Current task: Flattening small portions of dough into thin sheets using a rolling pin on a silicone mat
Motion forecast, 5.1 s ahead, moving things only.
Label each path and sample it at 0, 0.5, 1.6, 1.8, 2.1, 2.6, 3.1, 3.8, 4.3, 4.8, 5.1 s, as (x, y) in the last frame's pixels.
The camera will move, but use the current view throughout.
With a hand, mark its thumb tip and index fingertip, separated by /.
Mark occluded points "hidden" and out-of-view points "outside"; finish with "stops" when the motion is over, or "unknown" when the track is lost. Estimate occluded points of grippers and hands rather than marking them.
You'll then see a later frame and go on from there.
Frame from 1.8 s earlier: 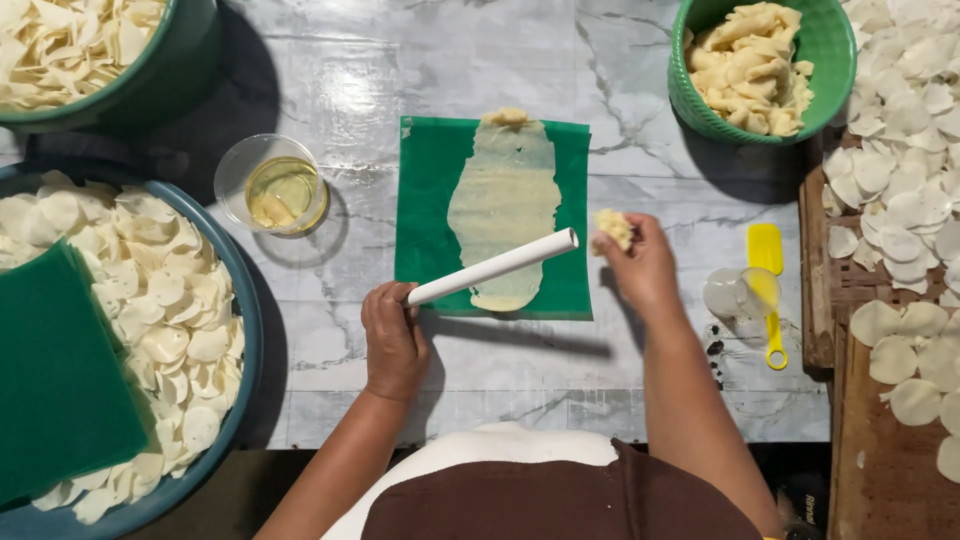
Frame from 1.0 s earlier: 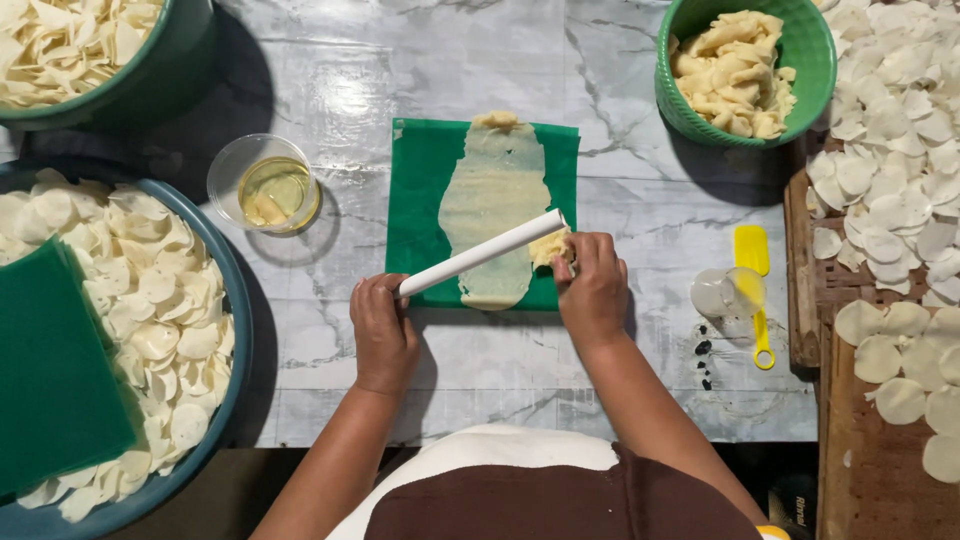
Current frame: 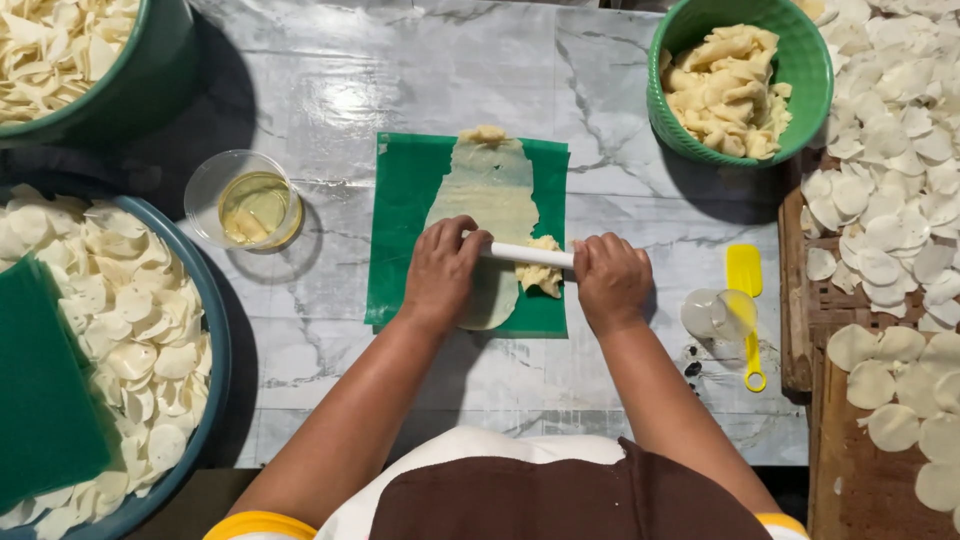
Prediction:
white rolling pin: (546, 258) (548, 263) (544, 274) (544, 260) (542, 278) (552, 279) (545, 271) (519, 275) (518, 276) (505, 309) (506, 315)
left hand: (478, 251)/(488, 237) (496, 228)/(478, 190) (500, 244)/(483, 202) (494, 234)/(474, 192) (493, 250)/(477, 204) (501, 240)/(482, 194) (498, 226)/(483, 180) (502, 261)/(488, 216) (494, 255)/(485, 208) (482, 291)/(466, 242) (489, 292)/(476, 245)
right hand: (576, 242)/(590, 258) (573, 236)/(587, 256) (566, 250)/(586, 269) (570, 239)/(585, 258) (574, 260)/(589, 276) (584, 259)/(594, 274) (576, 242)/(607, 210) (570, 298)/(584, 255) (558, 288)/(592, 247) (561, 312)/(583, 273) (582, 339)/(576, 306)

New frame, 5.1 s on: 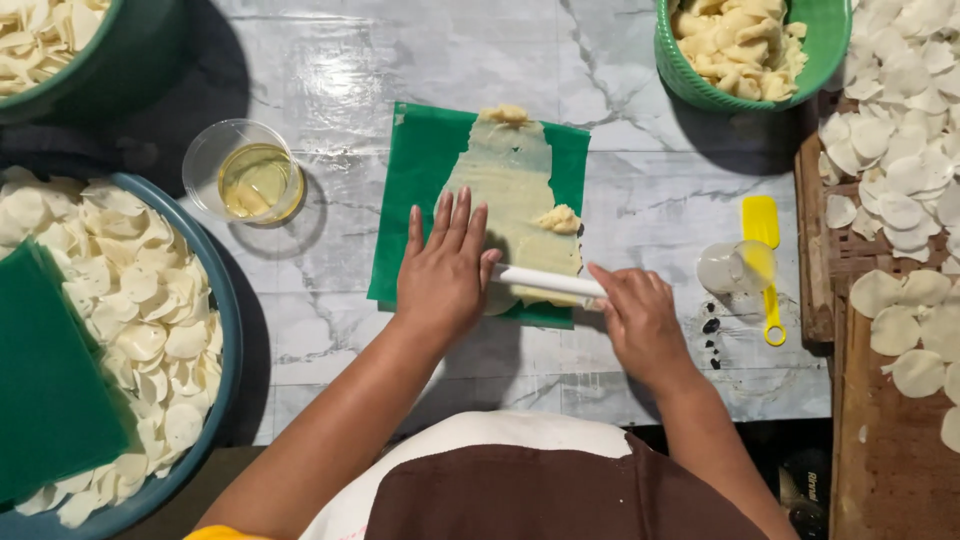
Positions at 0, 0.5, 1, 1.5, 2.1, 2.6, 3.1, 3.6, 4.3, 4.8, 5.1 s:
white rolling pin: (519, 276) (547, 197) (541, 210) (537, 222) (531, 247) (527, 290) (528, 312) (549, 267) (555, 219) (557, 220) (551, 196)
left hand: (501, 252)/(484, 205) (519, 156)/(505, 111) (515, 179)/(497, 127) (513, 197)/(490, 146) (491, 231)/(479, 175) (491, 274)/(480, 224) (460, 307)/(479, 282) (414, 275)/(396, 229) (504, 210)/(491, 163) (506, 215)/(488, 162) (509, 172)/(486, 120)
right hand: (598, 297)/(590, 264) (588, 188)/(604, 165) (593, 202)/(618, 166) (585, 220)/(609, 180) (582, 250)/(600, 211) (573, 299)/(602, 257) (582, 329)/(581, 302) (615, 314)/(612, 284) (590, 239)/(592, 199) (581, 239)/(603, 193) (574, 188)/(603, 144)

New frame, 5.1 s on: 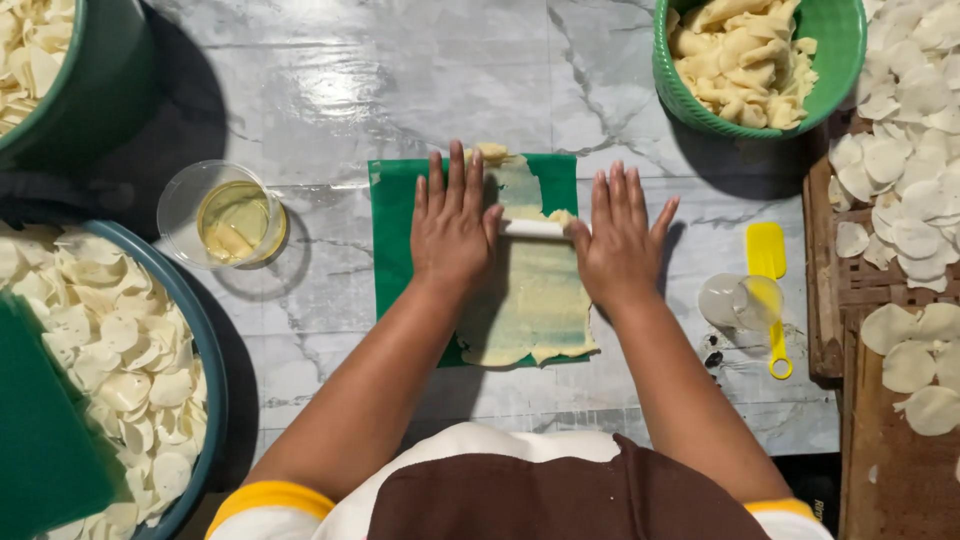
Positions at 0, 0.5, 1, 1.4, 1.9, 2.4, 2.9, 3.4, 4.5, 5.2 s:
white rolling pin: (546, 229) (544, 247) (540, 283) (541, 296) (541, 326) (503, 228) (494, 203) (494, 210) (514, 181) (516, 172)
small dough scrap: (489, 152) (489, 152) (489, 152) (489, 152) (489, 152) (489, 152) (489, 152) (489, 152) (489, 152) (469, 148)
left hand: (501, 207)/(476, 153) (494, 224)/(469, 174) (483, 269)/(465, 216) (482, 255)/(456, 202) (459, 338)/(470, 308) (509, 224)/(485, 170) (500, 176)/(465, 119) (468, 197)/(444, 146) (457, 151)/(427, 110) (456, 127)/(422, 80)
right hand: (570, 220)/(600, 173) (590, 241)/(604, 202) (571, 274)/(588, 225) (582, 265)/(599, 218) (613, 348)/(594, 320) (557, 217)/(578, 169) (540, 167)/(578, 109) (532, 226)/(558, 168) (537, 184)/(562, 133) (482, 153)/(478, 127)

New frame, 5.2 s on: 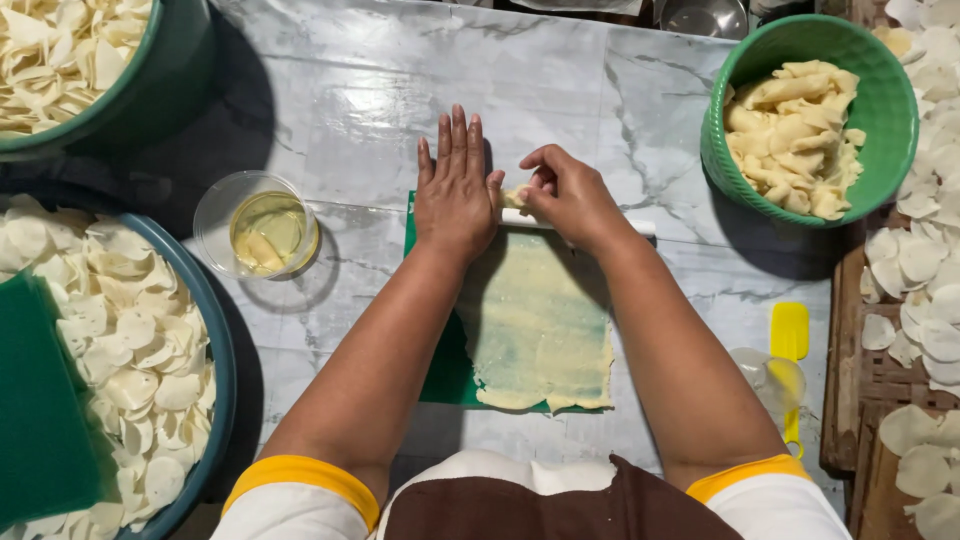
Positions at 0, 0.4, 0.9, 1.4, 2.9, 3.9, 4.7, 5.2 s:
white rolling pin: (555, 222) (557, 222) (555, 220) (559, 221) (560, 236) (546, 247) (535, 235) (544, 199)
small dough scrap: (516, 197) (522, 197) (525, 196) (595, 159) (598, 245) (598, 245) (598, 245) hidden
left hand: (502, 170)/(475, 120) (503, 169)/(477, 119) (504, 168)/(478, 119) (497, 170)/(477, 114) (553, 233)/(547, 225) (539, 238)/(520, 182) (523, 212)/(505, 157) (496, 114)/(467, 80)
right hand: (523, 199)/(523, 172) (529, 197)/(528, 184) (522, 185)/(521, 180) (607, 170)/(600, 149) (639, 232)/(651, 238) (606, 254)/(645, 210) (594, 236)/(632, 190) (624, 165)/(633, 189)

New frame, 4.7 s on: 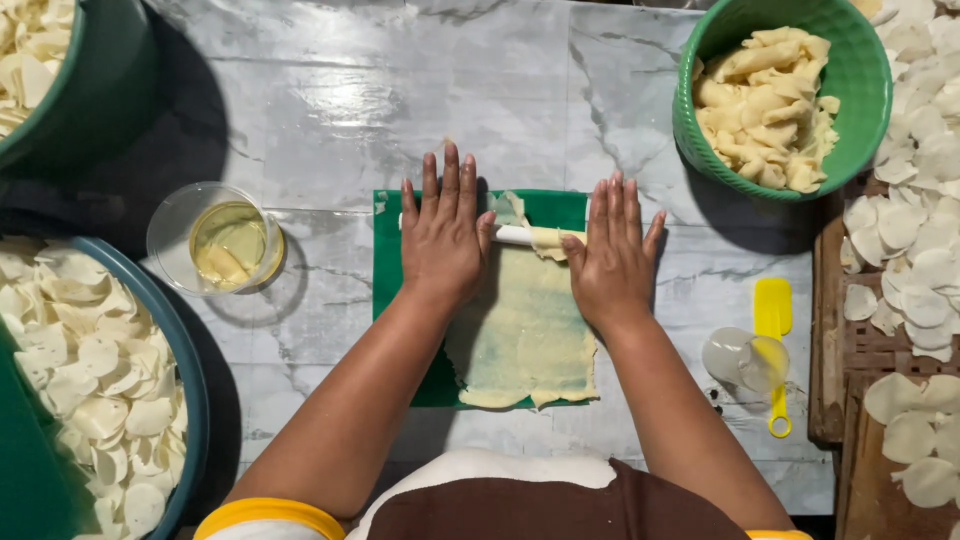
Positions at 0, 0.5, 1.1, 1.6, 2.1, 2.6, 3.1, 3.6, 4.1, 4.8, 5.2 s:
white rolling pin: (507, 233) (514, 196) (499, 286) (493, 234) (495, 187) (493, 160) (533, 291) (557, 396) (577, 411) (644, 362) (647, 360)
left hand: (493, 210)/(470, 155) (458, 111)/(426, 77) (468, 264)/(447, 213) (456, 198)/(430, 143) (450, 116)/(422, 73) (445, 238)/(393, 174) (452, 381)/(407, 308) (465, 339)/(444, 286) (399, 376)/(356, 330) (416, 325)/(386, 283) (432, 318)/(383, 271)
right hand: (566, 230)/(602, 180) (590, 156)/(603, 180) (551, 274)/(578, 235) (539, 218)/(580, 167) (525, 138)/(561, 90) (530, 191)/(547, 171) (578, 327)/(569, 296) (562, 360)/(576, 312) (608, 450)/(618, 420) (634, 379)/(662, 347) (738, 190)/(741, 192)

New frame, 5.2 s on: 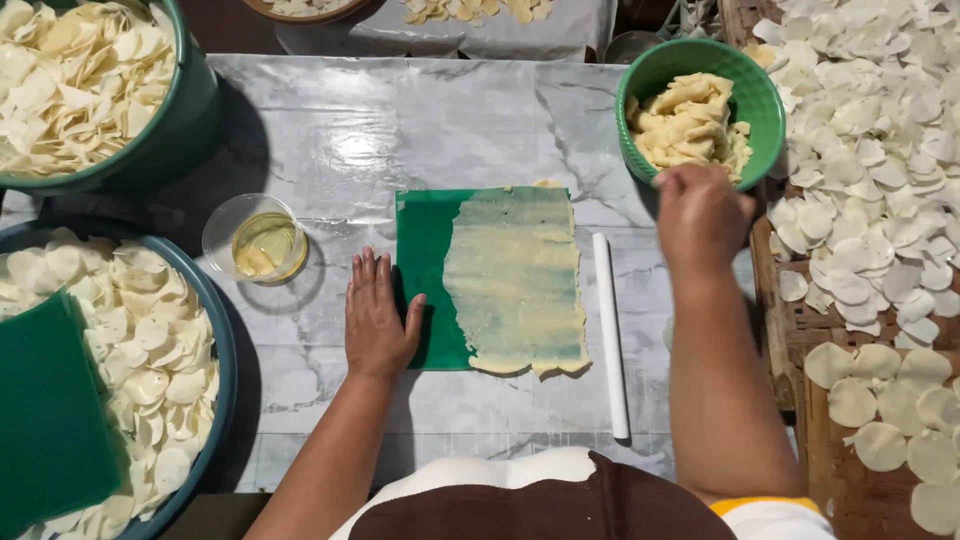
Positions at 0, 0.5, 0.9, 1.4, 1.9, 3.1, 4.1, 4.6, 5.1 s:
white rolling pin: (610, 333) (610, 333) (610, 333) (610, 333) (610, 333) (518, 287) (477, 250) (466, 263) (461, 265)
long strip of dough: hidden (667, 106) (747, 70) (587, 148) (438, 280) (439, 275) stops
left hand: (424, 297)/(385, 258) (422, 296)/(386, 256) (423, 295)/(386, 256) (423, 298)/(387, 259) (405, 297)/(383, 260) (434, 300)/(431, 286) (415, 232)/(405, 197) (410, 244)/(401, 198) (411, 241)/(398, 199)
right hand: (668, 186)/(670, 187) (658, 113)/(670, 86) (769, 49)/(770, 48) (602, 164)/(608, 135) (435, 255)/(450, 244) (530, 307)/(520, 276) (490, 262)/(486, 241) (462, 271)/(465, 237) (475, 271)/(479, 235)

